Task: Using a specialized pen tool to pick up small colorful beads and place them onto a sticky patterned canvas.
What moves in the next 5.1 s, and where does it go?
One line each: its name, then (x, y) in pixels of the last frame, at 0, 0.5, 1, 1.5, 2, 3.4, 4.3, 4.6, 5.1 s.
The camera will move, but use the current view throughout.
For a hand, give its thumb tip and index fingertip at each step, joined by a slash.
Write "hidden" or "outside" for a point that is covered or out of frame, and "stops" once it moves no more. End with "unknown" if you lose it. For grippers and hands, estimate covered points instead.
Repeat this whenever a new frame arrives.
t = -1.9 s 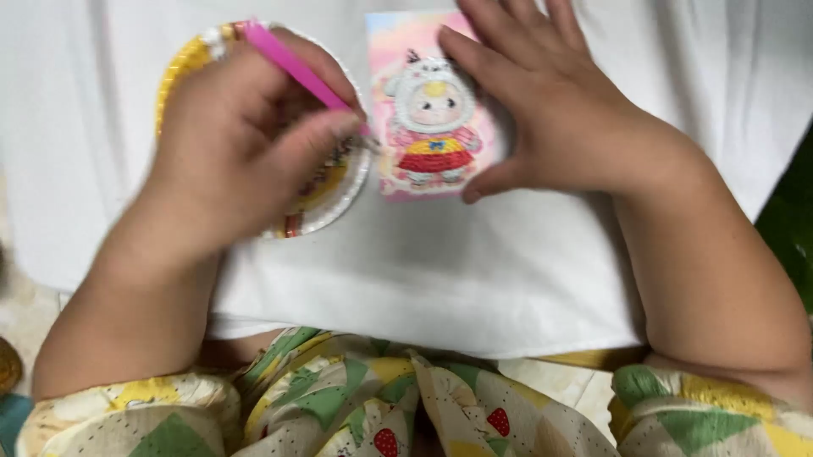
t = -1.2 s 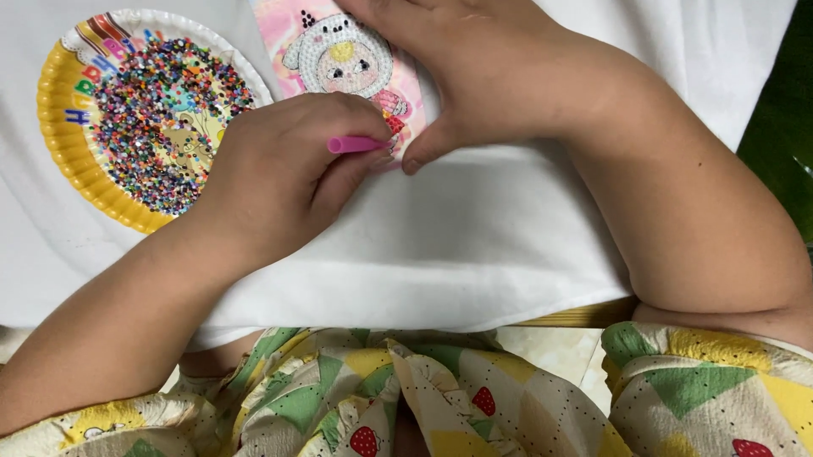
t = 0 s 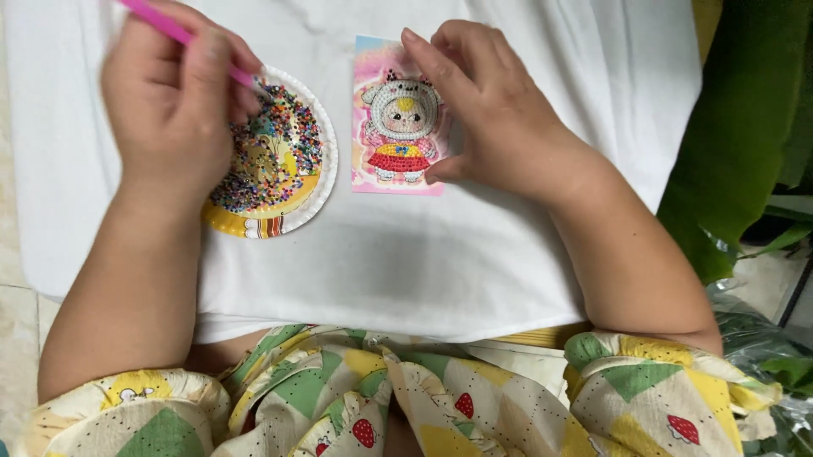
pink diamond-painting pen: (193, 42) (293, 75) (238, 4) outside outside (135, 10) (176, 68) (198, 85) (205, 87)
pink cartoon-patterned canvas card: (399, 117) (399, 117) (374, 57) (341, 59) (332, 47) (355, 72) (405, 84) (393, 72) (394, 75)
left hand: (211, 24)/(237, 54) (337, 81)/(328, 57) (303, 6)/(287, 41) outside/(232, 44) outside/(229, 9) (149, 7)/(159, 13) (201, 74)/(195, 66) (221, 97)/(209, 85) (227, 102)/(216, 91)
right hand: (429, 176)/(409, 38) (432, 157)/(405, 52) (468, 93)/outside (548, 14)/outside (342, 121)/(342, 95) (421, 37)/(374, 34) (396, 94)/(389, 80) (389, 68)/(379, 48) (401, 73)/(386, 46)

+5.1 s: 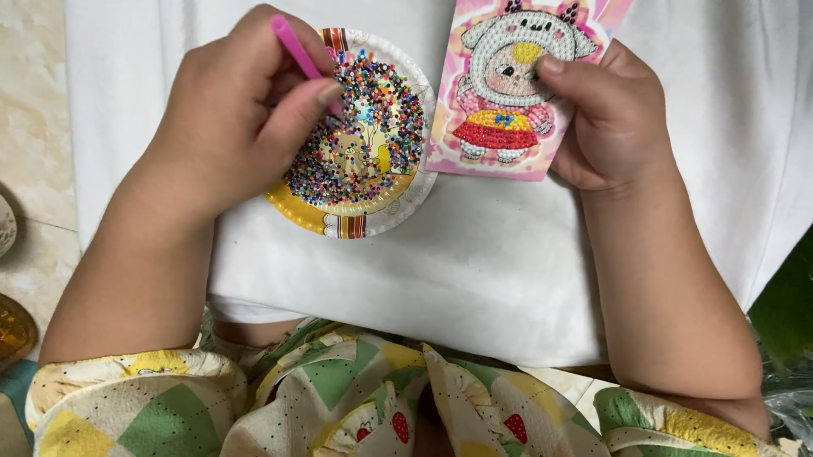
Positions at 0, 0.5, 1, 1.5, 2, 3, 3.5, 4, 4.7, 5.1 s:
pink diamond-painting pen: (307, 67) (274, 37) (278, 51) (262, 44) (273, 52) (267, 52) (294, 69) (293, 70) (262, 35) (264, 31)
left hand: (329, 88)/(320, 74) (296, 37)/(293, 41) (304, 70)/(295, 64) (288, 59)/(273, 58) (297, 70)/(286, 66) (278, 39)/(280, 43) (316, 91)/(300, 81) (313, 94)/(301, 83) (289, 52)/(275, 27) (284, 54)/(274, 35)
right hand: (541, 74)/(525, 34) (582, 38)/(528, 6) (582, 32)/(531, 6) (580, 37)/(528, 5) (581, 30)/(522, 10) (575, 28)/(510, 3) (576, 30)/(519, 11) (578, 27)/(515, 6) (573, 30)/outside (560, 31)/(499, 6)

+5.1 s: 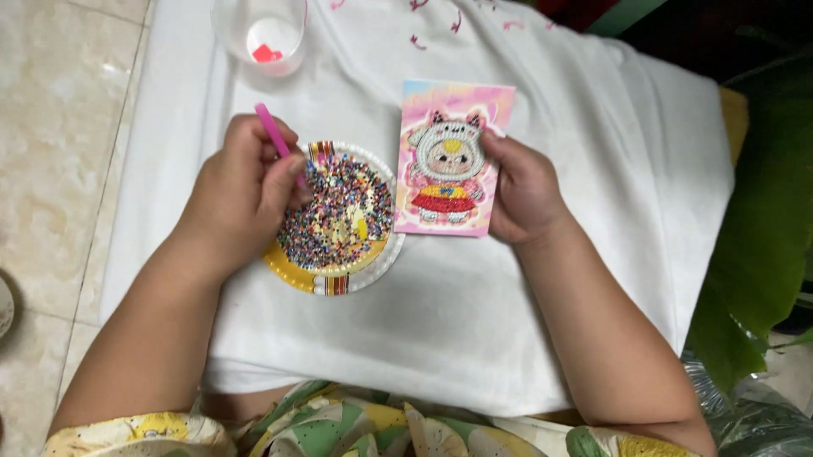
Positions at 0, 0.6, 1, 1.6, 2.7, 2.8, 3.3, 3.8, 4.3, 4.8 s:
pink diamond-painting pen: (281, 146) (372, 205) (373, 211) (331, 179) (286, 155) (280, 150) (258, 136) (279, 143) (278, 145) (258, 133)
pink cartoon-patterned canvas card: (452, 159) (452, 160) (458, 159) (466, 190) (480, 142) (476, 139) (465, 154) stops
left hand: (293, 160)/(287, 148) (362, 210)/(350, 216) (369, 217)/(360, 221) (340, 183)/(336, 192) (302, 149)/(313, 149) (298, 147)/(306, 142) (270, 140)/(276, 145) (295, 157)/(291, 156) (294, 162)/(286, 165) (280, 140)/(277, 142)
right hand: (482, 140)/(442, 125) (484, 132)/(437, 129) (492, 127)/(442, 127) (466, 183)/(449, 153) (482, 165)/(462, 125) (486, 160)/(458, 118) (460, 199)/(448, 149) (459, 193)/(446, 142) stops

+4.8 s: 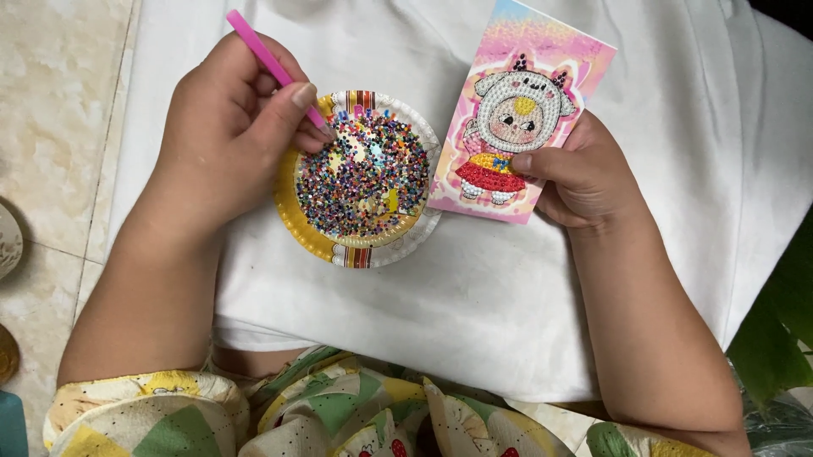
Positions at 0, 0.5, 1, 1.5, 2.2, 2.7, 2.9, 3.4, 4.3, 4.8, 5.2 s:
pink diamond-painting pen: (281, 75) (279, 68) (315, 93) (326, 97) (326, 101) (331, 104) (331, 103) (333, 105) (323, 97) (386, 156) (398, 182)
left hand: (307, 85)/(302, 89) (300, 70)/(297, 78) (338, 113)/(332, 108) (349, 121)/(341, 118) (348, 121)/(339, 117) (350, 126)/(342, 123) (352, 128)/(346, 124) (356, 131)/(351, 126) (346, 124)/(335, 122) (388, 163)/(376, 148) (401, 191)/(383, 184)

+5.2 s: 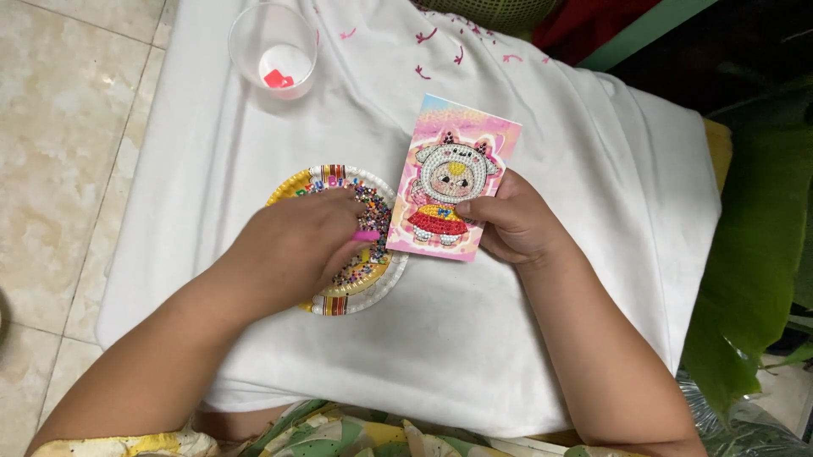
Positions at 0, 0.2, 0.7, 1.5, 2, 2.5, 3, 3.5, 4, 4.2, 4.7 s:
pink diamond-painting pen: (363, 236) (367, 249) (349, 208) (277, 170) (267, 162) (252, 157) (288, 166) (292, 167) (296, 165) (347, 202) (368, 227)
left hand: (366, 243)/(351, 239) (366, 258)/(348, 258) (352, 218)/(354, 243) (284, 155)/(302, 178) (273, 142)/(282, 171) (263, 153)/(264, 154) (303, 172)/(300, 171) (308, 174)/(300, 174) (306, 180)/(283, 199) (348, 214)/(321, 214) (365, 239)/(352, 258)

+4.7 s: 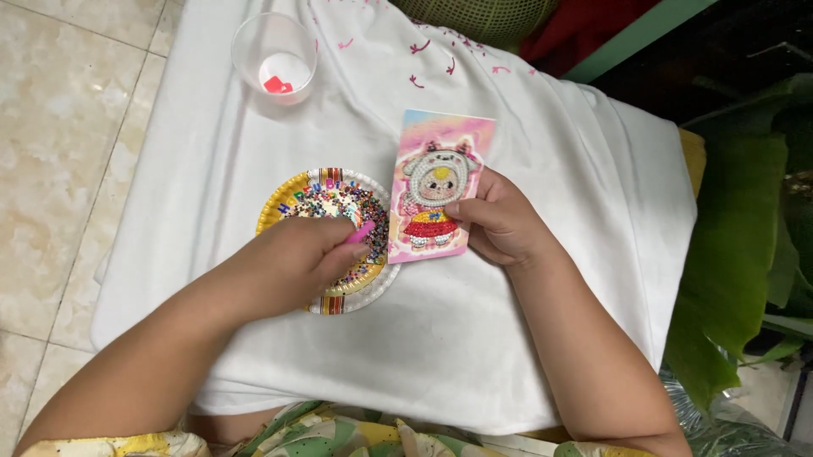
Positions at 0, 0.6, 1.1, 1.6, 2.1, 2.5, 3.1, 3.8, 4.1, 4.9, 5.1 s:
pink diamond-painting pen: (360, 234) (314, 179) (286, 192) (310, 207) (324, 213) (321, 211) (339, 211) (395, 223) (382, 218) (409, 252) (409, 251)
pink cartoon-patterned canvas card: (438, 185) (485, 217) (472, 215) (472, 204) (474, 199) (472, 200) (446, 236) (447, 226) stops
left hand: (356, 245)/(344, 265) (322, 193)/(318, 220) (302, 204)/(303, 197) (327, 233)/(321, 224) (339, 237)/(332, 229) (340, 237)/(333, 226) (361, 222)/(355, 216) (416, 239)/(408, 234) (410, 235)/(398, 226) (419, 259)/(414, 252) (420, 258)/(414, 253)
right hand: (441, 212)/(428, 172) (505, 229)/(495, 212) (495, 226)/(478, 197) (478, 241)/(474, 198) (477, 237)/(471, 192) (474, 236)/(468, 194) (470, 269)/(481, 257) (433, 278)/(432, 265) (437, 269)/(437, 268) (432, 294)/(434, 233) (432, 293)/(434, 234)

